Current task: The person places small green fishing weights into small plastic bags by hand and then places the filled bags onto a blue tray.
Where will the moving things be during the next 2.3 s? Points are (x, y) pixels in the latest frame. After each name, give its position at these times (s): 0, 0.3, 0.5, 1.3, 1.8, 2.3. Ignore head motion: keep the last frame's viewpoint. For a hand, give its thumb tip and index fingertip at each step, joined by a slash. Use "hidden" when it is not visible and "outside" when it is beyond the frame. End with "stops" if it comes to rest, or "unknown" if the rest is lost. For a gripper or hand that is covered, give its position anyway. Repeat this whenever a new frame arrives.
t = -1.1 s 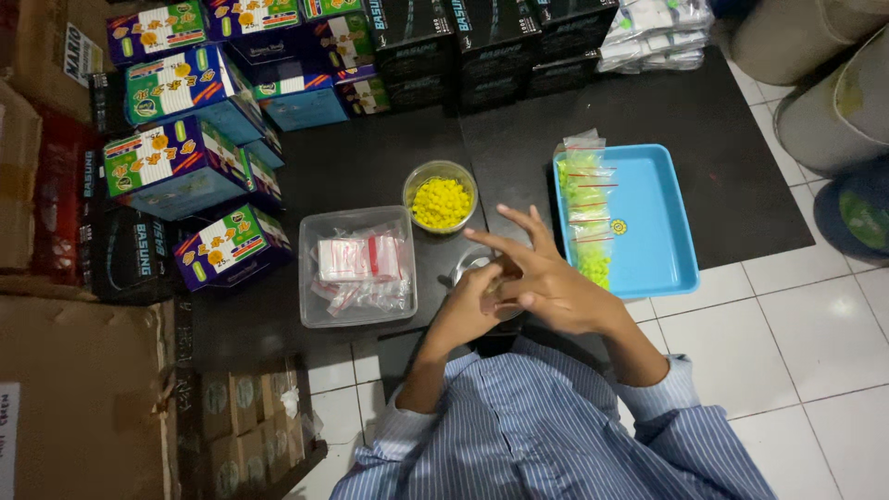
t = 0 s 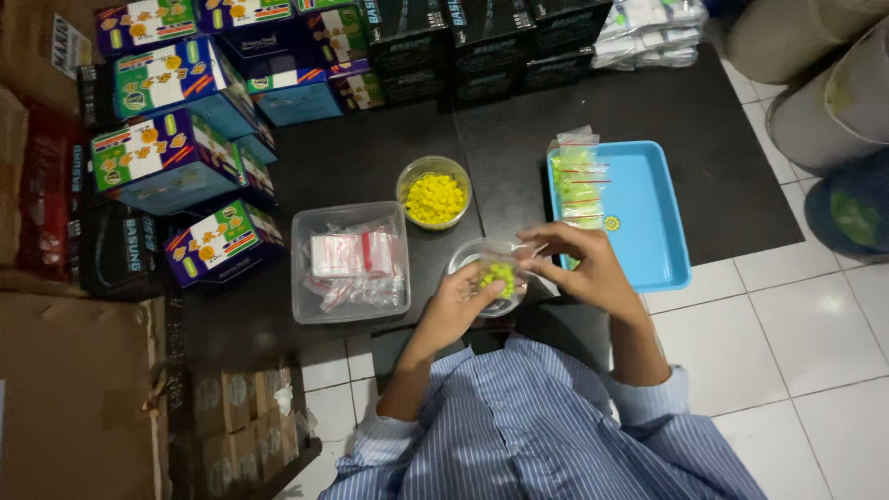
small plastic bag of green fishing weights: (499, 276) (522, 272) (547, 269) (609, 272) (612, 274) (593, 259)
left hand: (506, 284)/(508, 271) (521, 275)/(520, 249) (540, 260)/(539, 258) (616, 263)/(622, 264) (603, 257)/(605, 258) (589, 255)/(589, 236)
right hand: (519, 267)/(519, 237) (530, 265)/(529, 260) (547, 254)/(547, 251) (619, 257)/(623, 267) (629, 248)/(627, 257) (597, 276)/(605, 267)

